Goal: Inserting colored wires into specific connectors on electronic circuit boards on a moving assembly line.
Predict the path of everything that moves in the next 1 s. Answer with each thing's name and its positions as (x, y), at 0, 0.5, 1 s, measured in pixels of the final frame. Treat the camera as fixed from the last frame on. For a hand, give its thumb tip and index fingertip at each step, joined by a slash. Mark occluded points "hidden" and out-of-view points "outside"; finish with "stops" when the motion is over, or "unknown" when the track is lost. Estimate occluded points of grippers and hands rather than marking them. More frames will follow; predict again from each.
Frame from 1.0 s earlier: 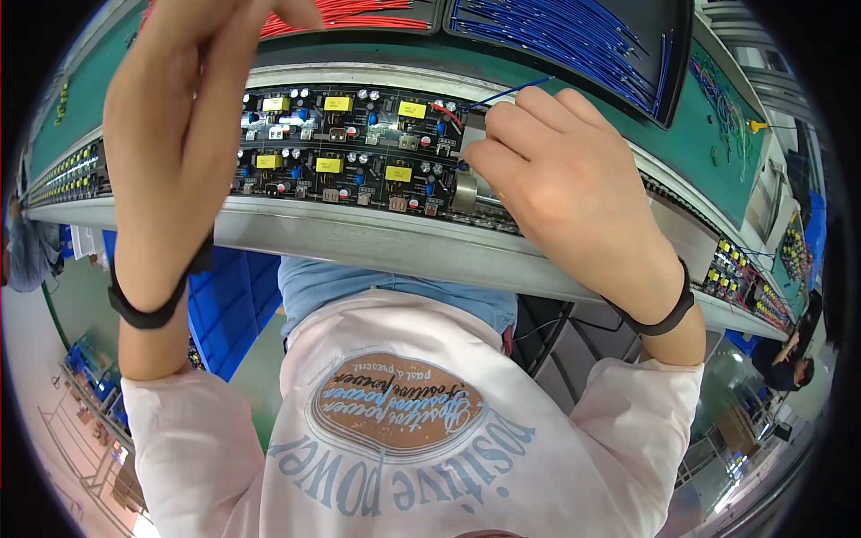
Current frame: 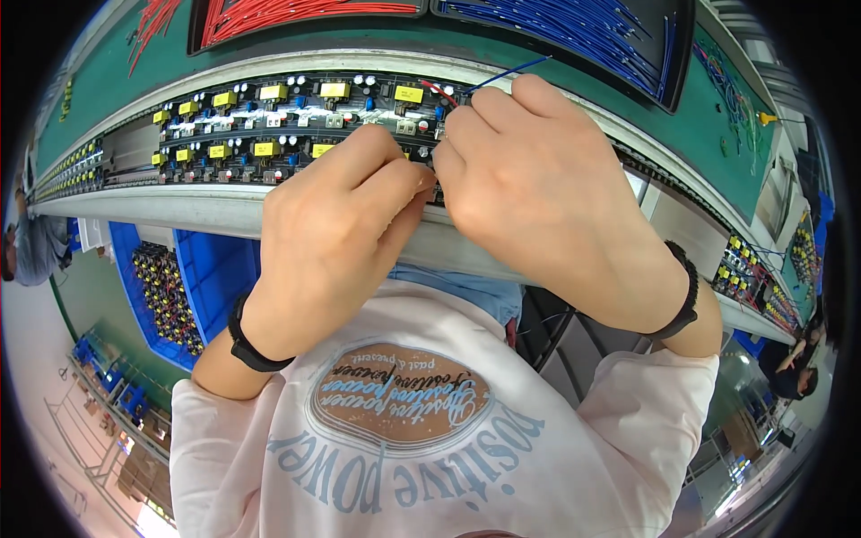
right hand: (490, 188)/(486, 175) (561, 59)/(554, 39) (578, 2)/outside

